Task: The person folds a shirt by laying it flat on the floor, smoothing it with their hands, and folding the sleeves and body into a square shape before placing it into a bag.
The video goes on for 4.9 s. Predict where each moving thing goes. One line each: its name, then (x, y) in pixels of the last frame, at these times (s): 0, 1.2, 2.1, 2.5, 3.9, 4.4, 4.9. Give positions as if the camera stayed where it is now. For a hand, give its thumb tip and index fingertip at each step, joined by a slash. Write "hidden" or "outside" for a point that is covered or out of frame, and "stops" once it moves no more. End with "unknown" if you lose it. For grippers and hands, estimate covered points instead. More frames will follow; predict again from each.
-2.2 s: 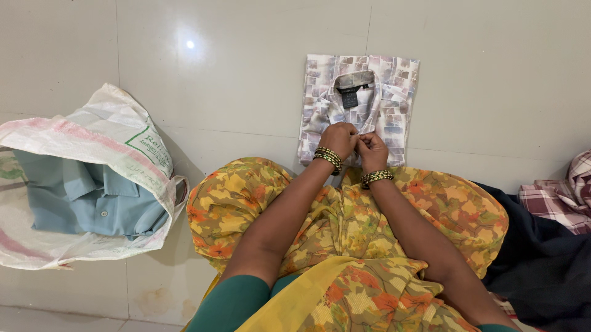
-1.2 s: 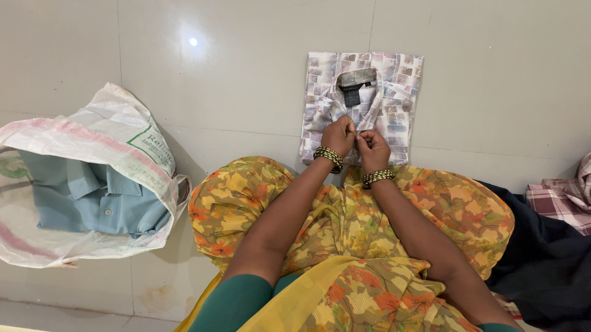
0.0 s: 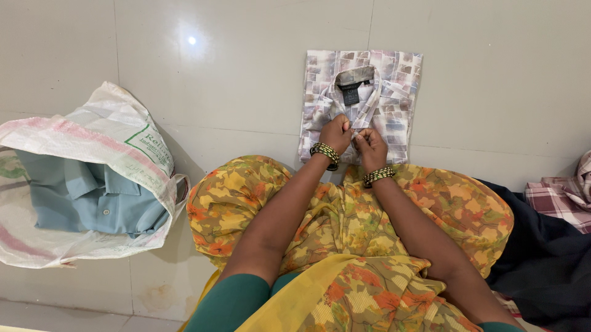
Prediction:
white patterned collared shirt: (360, 107) (355, 110) (356, 122) (363, 124) (347, 103) (352, 104) (346, 121)
left hand: (352, 130)/(343, 129) (317, 106)/(307, 104) (319, 133)/(315, 121) (303, 137)/(304, 134) (310, 136)/(302, 128) (313, 129)/(303, 130) (307, 139)/(293, 124)
right hand: (358, 136)/(358, 137) (394, 111)/(406, 105) (388, 124)/(397, 125) (424, 146)/(420, 136) (347, 152)/(354, 123) (392, 131)/(401, 137) (393, 146)/(411, 131)

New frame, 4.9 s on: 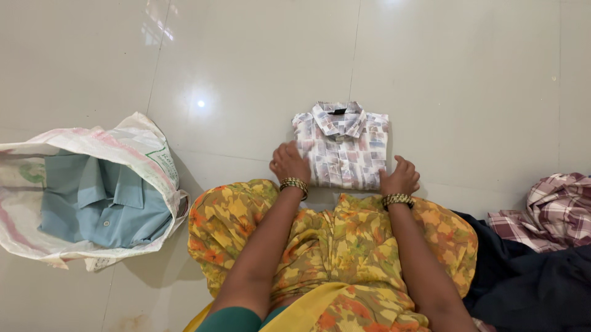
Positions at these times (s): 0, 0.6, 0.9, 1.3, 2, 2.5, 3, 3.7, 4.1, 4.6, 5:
left hand: (308, 158)/(296, 146) (334, 160)/(326, 136) (326, 146)/(307, 127) (323, 124)/(305, 107) (304, 132)/(290, 115) (336, 159)/(324, 139) (316, 147)/(299, 131) (314, 145)/(295, 131) (330, 127)/(313, 109) (321, 138)/(306, 118) (309, 146)/(293, 129)
right hand: (381, 171)/(395, 160) (336, 164)/(338, 144) (343, 157)/(359, 139) (369, 131)/(386, 122) (381, 140)/(400, 130) (339, 164)/(351, 145) (370, 156)/(389, 148) (367, 150)/(387, 141) (348, 127)/(364, 115) (355, 136)/(374, 122) (384, 156)/(402, 145)

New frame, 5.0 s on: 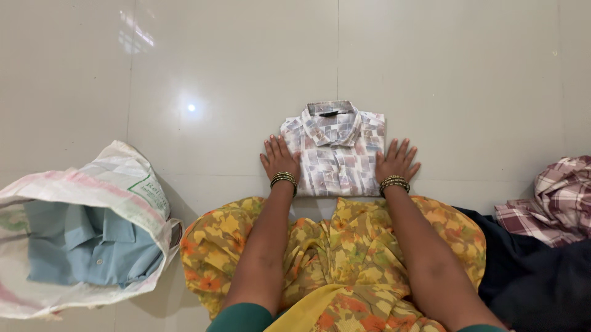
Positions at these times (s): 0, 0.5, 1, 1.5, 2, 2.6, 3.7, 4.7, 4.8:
white patterned collared shirt: (333, 152) (333, 152) (336, 153) (344, 172) (340, 128) (330, 152) (328, 138) (337, 136) (337, 136)
left hand: (299, 151)/(280, 135) (325, 193)/(319, 165) (312, 186)/(314, 177) (334, 185)/(338, 181) (282, 160)/(262, 154) (319, 190)/(308, 173) (293, 138)/(284, 137) (330, 147)/(331, 132) (332, 153)/(331, 133)
right hand: (378, 153)/(396, 139) (342, 190)/(353, 162) (349, 196)/(364, 168) (350, 192)/(342, 172) (358, 135)/(370, 121) (352, 180)/(354, 167) (365, 141)/(380, 135) (336, 151)/(337, 134) (332, 154)/(335, 134)

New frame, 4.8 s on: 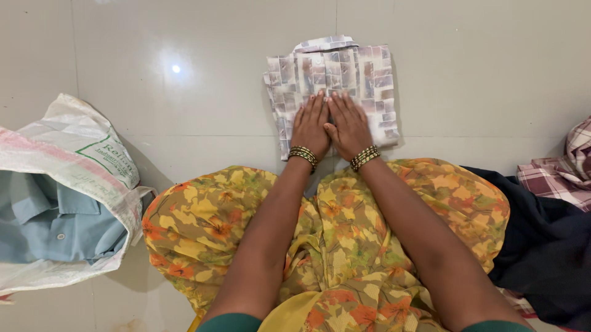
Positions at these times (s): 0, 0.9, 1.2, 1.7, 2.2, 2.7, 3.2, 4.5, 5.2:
white patterned collared shirt: (331, 99) (331, 99) (331, 99) (331, 99) (331, 99) (331, 99) (331, 99) (305, 119) outside
left hand: (326, 122)/(326, 98) (331, 108)/(322, 80) (329, 111)/(311, 85) (334, 83)/(316, 56) (317, 85)/(298, 60) (291, 99)/(267, 79) (316, 136)/(302, 111) (330, 149)/(295, 117) outside
right hand: (326, 123)/(330, 99) (337, 105)/(337, 83) (336, 106)/(350, 78) (345, 81)/(351, 59) (339, 76)/(356, 49) (394, 96)/(418, 80) (324, 136)/(334, 110) (332, 162)/(330, 150) (373, 224)/(356, 192)

